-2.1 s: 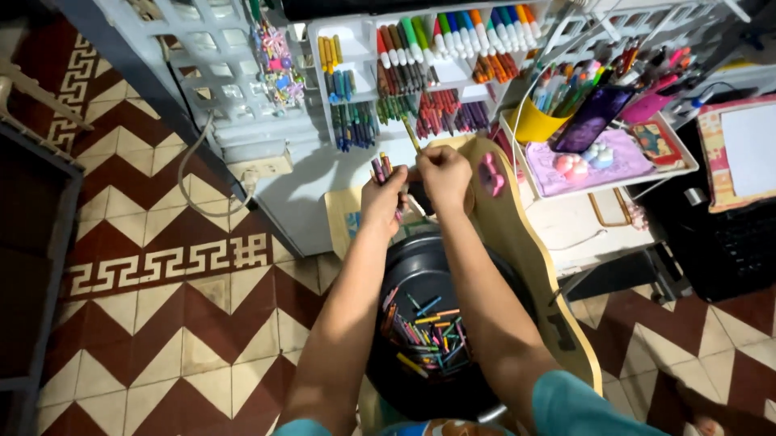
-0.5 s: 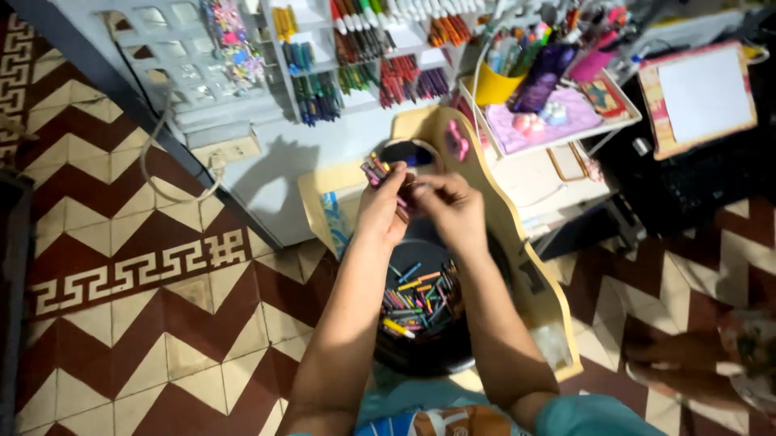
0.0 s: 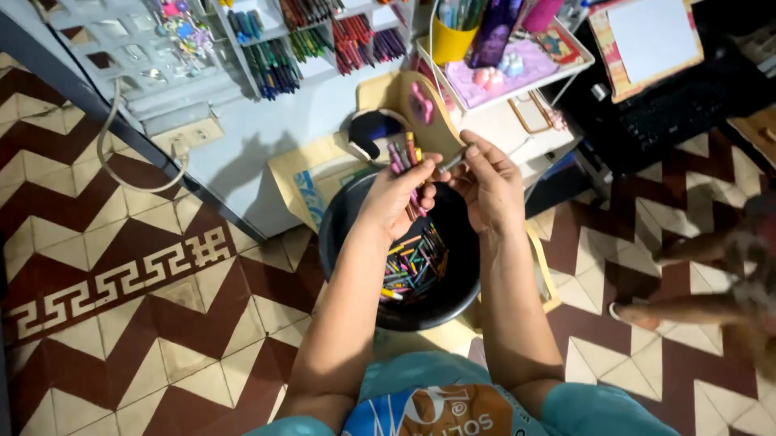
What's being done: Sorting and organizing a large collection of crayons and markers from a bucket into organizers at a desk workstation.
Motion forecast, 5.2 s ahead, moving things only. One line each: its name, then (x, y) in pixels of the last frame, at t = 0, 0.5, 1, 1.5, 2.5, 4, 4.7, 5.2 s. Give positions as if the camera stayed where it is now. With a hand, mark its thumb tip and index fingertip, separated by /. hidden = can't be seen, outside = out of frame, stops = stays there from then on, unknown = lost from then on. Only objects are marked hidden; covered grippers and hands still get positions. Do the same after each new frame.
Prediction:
bunch of crayons: (407, 163) (413, 200) (387, 214) (384, 218) (365, 138) (355, 84) (382, 146) (392, 151)
gray crayon: (451, 160) (449, 199) (432, 212) (418, 213) (389, 90) hidden hidden hidden
gray crayon: hidden hidden hidden hidden hidden (369, 77) (414, 139) (421, 143)
left hand: (427, 164)/(434, 160) (442, 209)/(446, 197) (411, 211)/(414, 200) (407, 211)/(412, 199) (370, 121)/(374, 121) (371, 85)/(375, 78) (403, 156)/(406, 145) (408, 165)/(410, 152)
right hand: (472, 149)/(465, 137) (469, 184)/(471, 173) (449, 218)/(453, 213) (432, 230)/(436, 225) (403, 105)/(404, 95) (376, 33)/(374, 51) (432, 123)/(420, 123) (439, 130)/(428, 126)

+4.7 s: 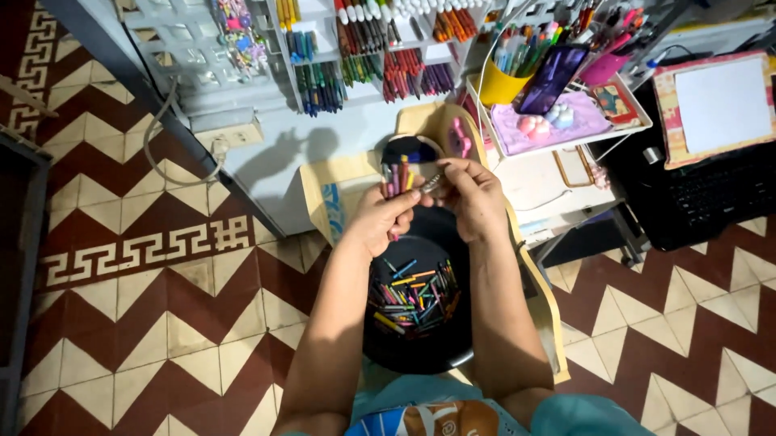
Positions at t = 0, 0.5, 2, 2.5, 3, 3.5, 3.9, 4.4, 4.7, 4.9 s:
bunch of crayons: (398, 182) (406, 188) (384, 167) (371, 125) (373, 113) (376, 114) (373, 116) (381, 114) (384, 137) (383, 151)
gray crayon: (432, 180) (437, 187) (440, 152) (411, 72) (391, 15) (399, 20) hidden hidden hidden hidden
left hand: (416, 196)/(422, 185) (419, 206)/(424, 192) (407, 162)/(410, 167) (391, 118)/(391, 120) (395, 109)/(396, 110) (396, 111)/(397, 109) (393, 116)/(393, 112) (394, 119)/(399, 109) (398, 144)/(398, 142) (399, 163)/(398, 161)
right hand: (453, 168)/(441, 165) (458, 177)/(448, 171) (442, 153)/(438, 152) (414, 71)/(416, 63) (400, 21)/(401, 16) (408, 29)/(407, 17) (406, 20)/(401, 10) (408, 57)/(401, 50) (402, 128)/(395, 124) (400, 147)/(396, 143)

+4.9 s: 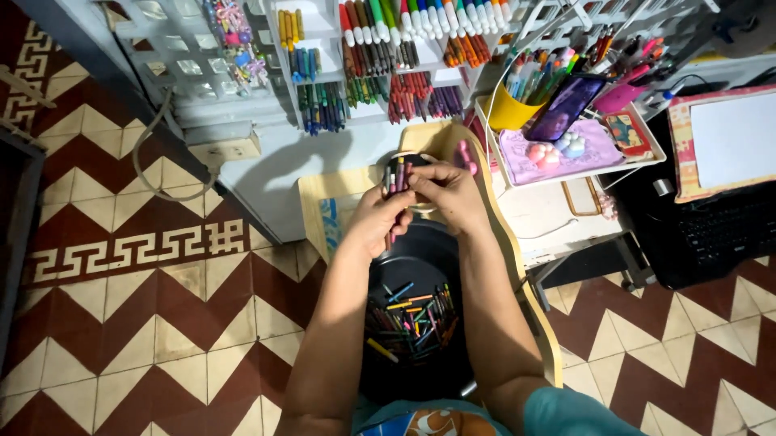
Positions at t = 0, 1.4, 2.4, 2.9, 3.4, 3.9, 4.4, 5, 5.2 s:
bunch of crayons: (395, 180) (283, 135) (317, 154) (328, 168) (360, 182) (405, 175) (427, 177) (474, 126) (474, 127)
red crayon: hidden hidden (322, 148) (379, 166) (412, 191) (443, 175) (461, 147) (517, 57) (504, 44)
yellow wrapped crayon: hidden hidden (325, 136) (330, 151) (365, 165) (410, 162) (440, 137) (473, 111) (469, 113)
left hand: (411, 194)/(409, 191) (305, 131)/(304, 130) (338, 159)/(343, 153) (363, 179)/(362, 159) (390, 180)/(391, 172) (429, 172)/(431, 169) (435, 176)/(440, 164) (489, 125)/(491, 122) (485, 130)/(487, 124)
right hand: (414, 179)/(409, 173) (313, 27)/(316, 18) (342, 132)/(337, 131) (405, 169)/(401, 162) (436, 200)/(426, 188) (463, 193)/(459, 183) (473, 167)/(472, 157) (526, 75)/(527, 68) (513, 60)/(514, 49)

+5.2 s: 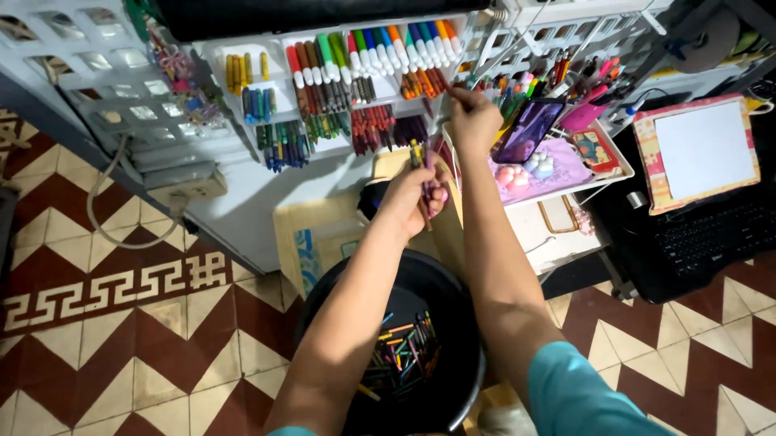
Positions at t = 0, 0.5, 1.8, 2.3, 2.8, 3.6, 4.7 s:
bunch of crayons: (422, 167) (401, 177) (361, 249) (357, 220) (390, 202) (400, 186) (319, 204)
purple crayon: hidden (409, 163) (388, 256) (379, 218) (422, 187) (422, 137) hidden
yellow wrapped crayon: (416, 154) (398, 167) (369, 239) (357, 209) (391, 192) (398, 173) (334, 142)
left hand: (433, 169)/(434, 163) (415, 185)/(416, 165) (384, 255)/(380, 255) (379, 218)/(378, 221) (410, 195)/(404, 200) (408, 187)/(410, 177) (331, 201)/(336, 193)
right hand: (456, 99)/(457, 89) (455, 86)/(457, 76) (385, 226)/(382, 216) (396, 238)/(396, 231) (429, 190)/(430, 188) (423, 136)/(427, 135) (345, 153)/(349, 142)

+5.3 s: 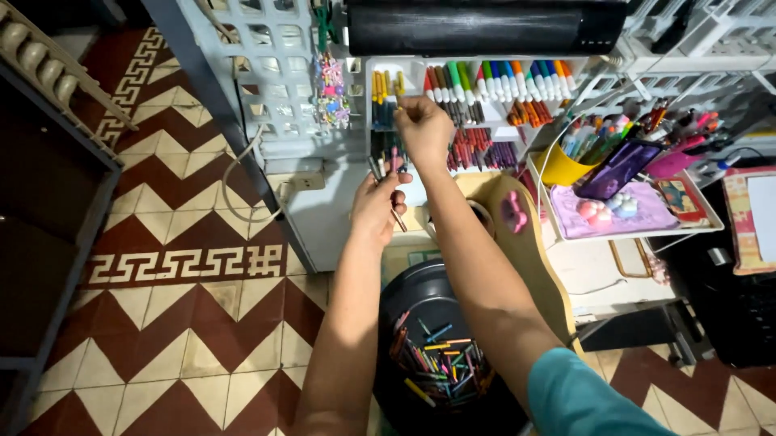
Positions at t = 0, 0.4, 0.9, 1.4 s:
bunch of crayons: (387, 180) (383, 181) (405, 215) (445, 268)
pink crayon: (394, 161) (390, 160) (419, 202) (456, 279)
left hand: (395, 171)/(399, 162) (391, 175)/(395, 163) (416, 211)/(420, 205) (458, 266)/(462, 271)
right hand: (399, 109)/(403, 102) (394, 101)/(400, 92) (428, 187)/(425, 180) (466, 250)/(460, 245)

